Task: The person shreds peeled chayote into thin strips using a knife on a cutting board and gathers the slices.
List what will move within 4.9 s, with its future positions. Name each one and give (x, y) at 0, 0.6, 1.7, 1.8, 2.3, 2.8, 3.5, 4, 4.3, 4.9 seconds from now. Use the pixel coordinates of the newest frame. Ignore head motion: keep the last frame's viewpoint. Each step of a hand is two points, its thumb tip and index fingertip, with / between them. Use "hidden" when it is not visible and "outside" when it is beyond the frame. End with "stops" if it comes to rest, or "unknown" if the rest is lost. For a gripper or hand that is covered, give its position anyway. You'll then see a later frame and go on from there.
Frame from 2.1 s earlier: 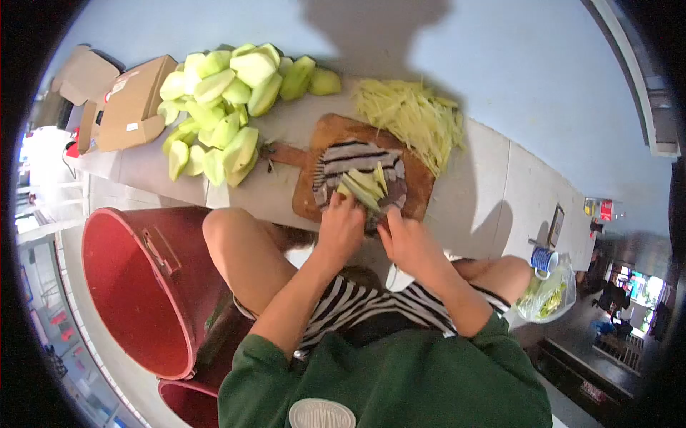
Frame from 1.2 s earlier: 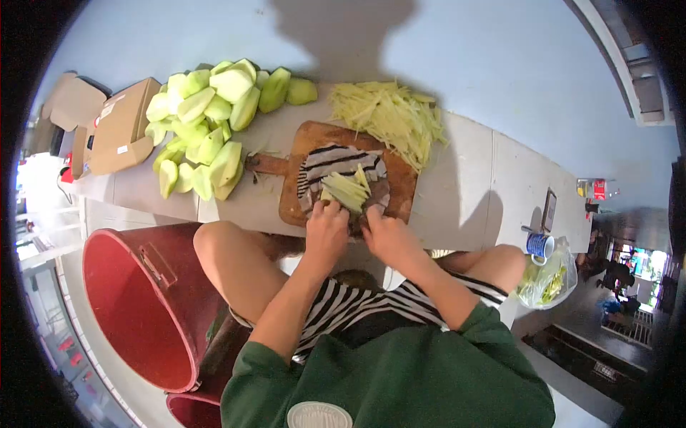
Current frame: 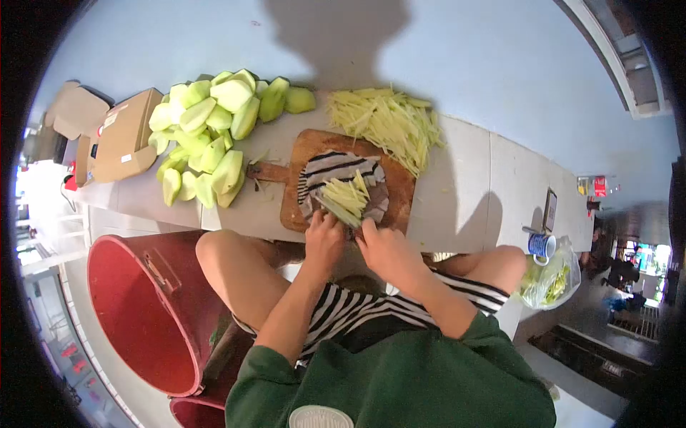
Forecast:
kitchen knife with wooden handle: (344, 215) (348, 216) (345, 222) (342, 220) (345, 227) (343, 225) (340, 227) (340, 228) (338, 228) (362, 200)
left hand: (340, 228)/(341, 220) (342, 232)/(343, 220) (336, 230)/(339, 222) (337, 234)/(341, 225) (335, 236)/(339, 222) (335, 234)/(339, 224) (331, 237)/(336, 225) (331, 234)/(334, 226) (331, 236)/(332, 229) (314, 218)/(304, 217)
right hand: (360, 240)/(372, 233) (360, 238)/(371, 231) (357, 244)/(370, 239) (357, 238)/(369, 233) (359, 249)/(371, 240) (355, 246)/(367, 239) (352, 246)/(363, 239) (348, 244)/(360, 236) (347, 245)/(359, 239) (372, 227)/(385, 222)

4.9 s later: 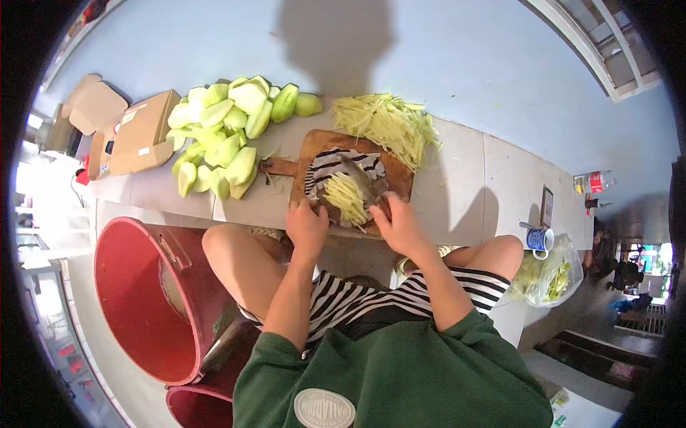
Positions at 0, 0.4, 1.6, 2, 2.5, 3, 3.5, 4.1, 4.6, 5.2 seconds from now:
kitchen knife with wooden handle: (363, 184) (407, 163) (395, 148) (415, 82) (394, 135) (424, 158) (423, 161) (425, 198) (395, 230) (392, 233)
bunch of chayote strips: (346, 198) (353, 192) (393, 135) stops
peeled chayote piece: (284, 103) (284, 103) (284, 103) (284, 103) (284, 103) (284, 103) (284, 103) (284, 103) (290, 100) (283, 116)
left hand: (320, 207)/(311, 206) (337, 186)/(338, 192) (324, 154)/(321, 154) (316, 185)/(312, 185) (361, 179)/(374, 151) (373, 126)/(405, 108) (383, 145)/(428, 142) (290, 119)/(282, 96) (287, 115)/(279, 93) (293, 124)/(291, 113)
right hand: (373, 208)/(385, 206) (409, 188)/(419, 194) (403, 158)/(409, 156) (423, 108)/(435, 114) (408, 157)/(417, 147) (434, 181)/(441, 166) (436, 183)/(443, 169) (429, 230)/(434, 219) (401, 255)/(406, 239) (397, 266)/(403, 249)

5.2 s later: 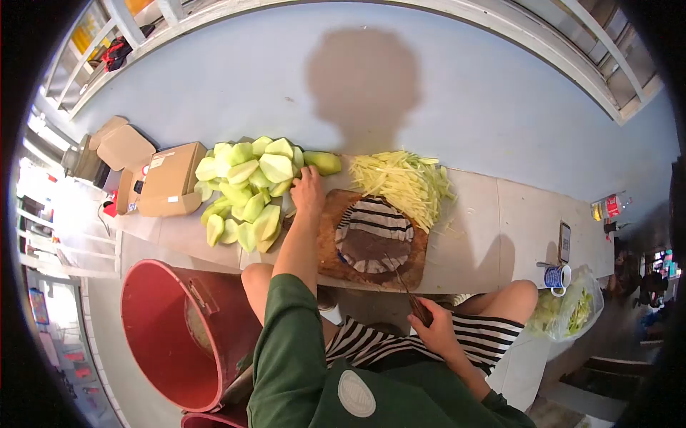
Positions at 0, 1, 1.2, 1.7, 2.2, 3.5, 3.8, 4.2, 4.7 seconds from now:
kitchen knife with wooden handle: (406, 288) (391, 254) (388, 254) (389, 254) (388, 255) (378, 247) (382, 251) stops
peeled chayote piece: (304, 175) (376, 246) (372, 244) (375, 240) (373, 241) (377, 235) (380, 236) stops
left hand: (314, 183)/(312, 172) (378, 256)/(368, 239) (371, 256)/(364, 241) (374, 258)/(369, 240) (378, 261)/(370, 239) (377, 258)/(367, 243) (376, 260)/(371, 242) stops
right hand: (410, 319)/(416, 303) (396, 280)/(404, 263) (393, 277)/(400, 261) (398, 291)/(407, 271) (400, 292)/(407, 272) (389, 276)/(397, 269) (399, 284)/(406, 274) (388, 277)/(396, 270) (393, 284)/(401, 277)

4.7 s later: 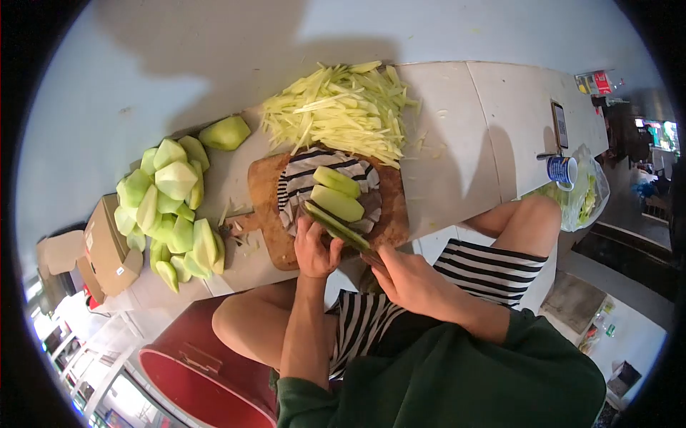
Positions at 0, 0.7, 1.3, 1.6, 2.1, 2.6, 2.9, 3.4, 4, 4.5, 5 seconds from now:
kitchen knife with wooden handle: (345, 234) (345, 241) (338, 230) (342, 230) (406, 222) (435, 221) (433, 225) (428, 230) (427, 229) (420, 229) (418, 225)
peeled chayote piece: (336, 204) (335, 198) (333, 199) (336, 198) (337, 199) (345, 196) (341, 196) (343, 201) (343, 218) (333, 227) (343, 214)
left hand: (345, 236)/(324, 217) (340, 234)/(320, 219) (337, 227)/(316, 212) (336, 232)/(317, 217) (341, 223)/(326, 208) (372, 208)/(359, 168) (360, 213)/(328, 170) (363, 221)/(339, 176) (364, 221)/(331, 197) (351, 225)/(330, 209) (360, 221)/(349, 199)
right hand: (375, 273)/(382, 260) (376, 282)/(389, 268) (357, 251)/(364, 240) (366, 257)/(377, 243) (422, 264)/(437, 255) (446, 263)/(452, 252) (445, 266)/(450, 250) (440, 268)/(445, 255) (439, 268)/(444, 255) (434, 268)/(438, 252) (432, 265)/(436, 252)

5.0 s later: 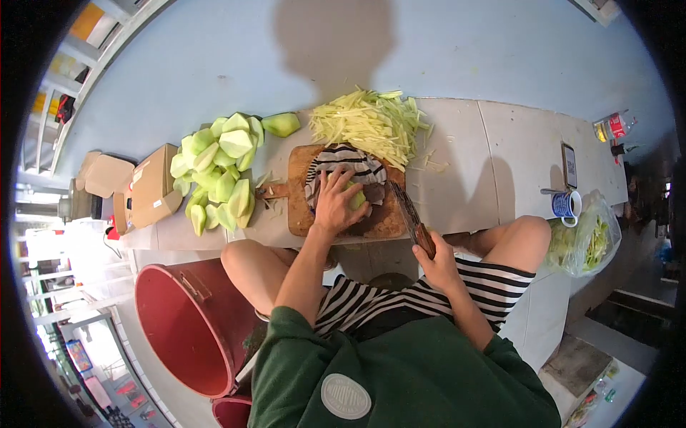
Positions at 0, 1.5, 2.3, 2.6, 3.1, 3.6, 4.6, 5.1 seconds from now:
kitchen knife with wooden handle: (408, 212) (344, 186) (349, 189) (344, 189) (346, 191) stops
peeled chayote piece: (353, 196) (336, 187) stops
left hand: (365, 205)/(359, 186) (345, 216)/(349, 197) (343, 214)/(344, 201) stops
right hand: (415, 247)/(423, 241) (363, 214)/(374, 204) (368, 217)/(377, 206) (366, 216)/(376, 205) (367, 214)/(374, 201) (364, 216)/(373, 207) (359, 218)/(369, 209) (361, 220)/(370, 212)

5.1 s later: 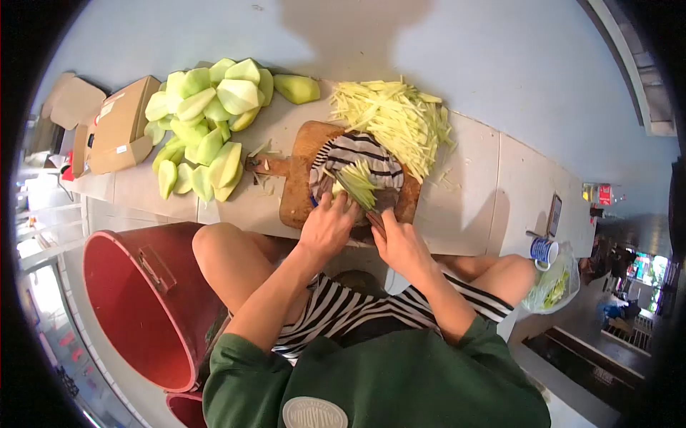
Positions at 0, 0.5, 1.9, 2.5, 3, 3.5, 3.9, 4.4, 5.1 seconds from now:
kitchen knife with wooden handle: (359, 196) (357, 199) (354, 208) (354, 208) (351, 210) (352, 214) (354, 212) (351, 218) (351, 222)
left hand: (347, 217)/(350, 199) (347, 220)/(350, 204) (347, 223)/(348, 212) (347, 226)/(351, 212) (341, 227)/(344, 214) (341, 223)/(344, 213) (335, 227)/(341, 215) (333, 223)/(338, 214) (331, 227)/(335, 220)
right hand: (375, 230)/(387, 223) (375, 234)/(386, 227) (371, 244)/(383, 236) (367, 238)/(378, 230) (365, 240)/(378, 234) (364, 243)/(376, 236) (360, 245)/(372, 238) stops

